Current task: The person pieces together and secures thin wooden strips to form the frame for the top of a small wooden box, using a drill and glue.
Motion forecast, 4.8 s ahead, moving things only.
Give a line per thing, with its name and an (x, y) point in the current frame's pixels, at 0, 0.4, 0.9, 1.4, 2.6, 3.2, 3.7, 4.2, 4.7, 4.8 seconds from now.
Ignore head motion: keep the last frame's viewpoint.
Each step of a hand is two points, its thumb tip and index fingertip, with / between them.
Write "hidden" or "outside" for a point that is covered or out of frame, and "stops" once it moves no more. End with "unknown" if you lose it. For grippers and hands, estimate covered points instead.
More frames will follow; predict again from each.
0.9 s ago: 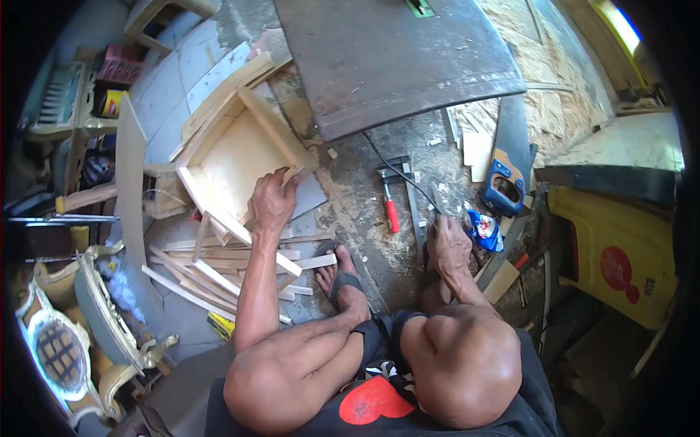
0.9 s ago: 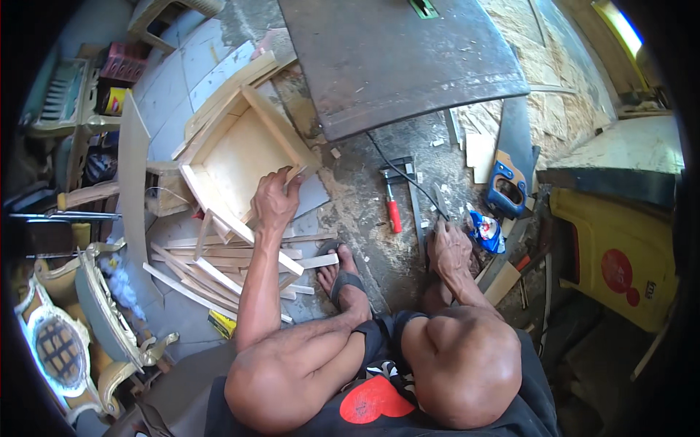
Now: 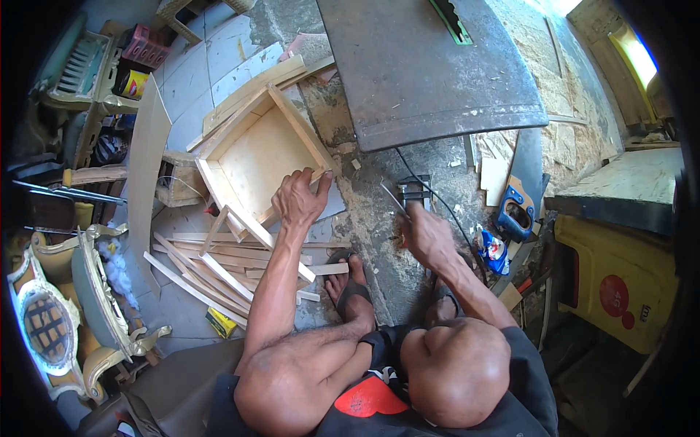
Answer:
metal scissors: (398, 205) (346, 184) (342, 177) (343, 176) (342, 180) (340, 179) (341, 175) (338, 179) (348, 187) (359, 189)
right hand: (406, 219)/(411, 214) (357, 201)/(356, 186) (352, 204)/(352, 187) (351, 199)/(350, 188) (351, 212)/(349, 200) (352, 211)/(351, 198) (348, 203)/(348, 191) (348, 206)/(348, 193) (359, 206)/(357, 190) (382, 209)/(380, 191)

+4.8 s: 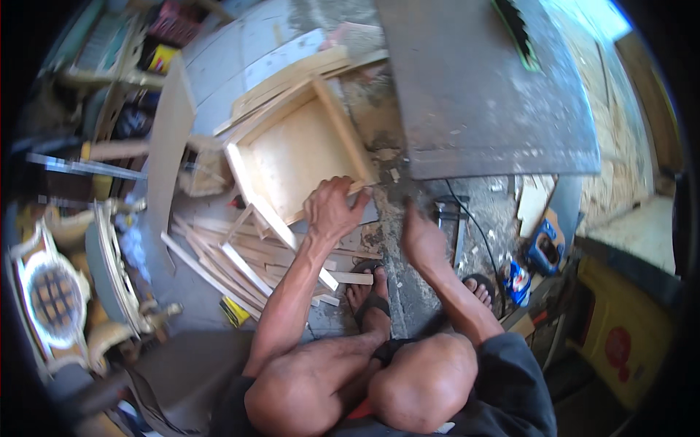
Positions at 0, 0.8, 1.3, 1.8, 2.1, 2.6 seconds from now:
metal scissors: (390, 203) (481, 232) stops
rectangular frame of thin wooden strips: (270, 256) (295, 268) (323, 182) (301, 166) (285, 161) (286, 160)
shallow open wooden box: (297, 153) (297, 153) (297, 153) (309, 166) (293, 162) (293, 160)
left hand: (365, 194)/(348, 187) (265, 267)/(261, 266) (274, 179)/(269, 175) (261, 191)/(257, 187) (242, 177)/(239, 172) (243, 176)/(239, 170)
right hand: (410, 224)/(409, 204) (345, 294)/(353, 276) (406, 210)/(414, 184) (373, 173)/(376, 159) (347, 173)/(353, 160) (345, 176)/(352, 164)

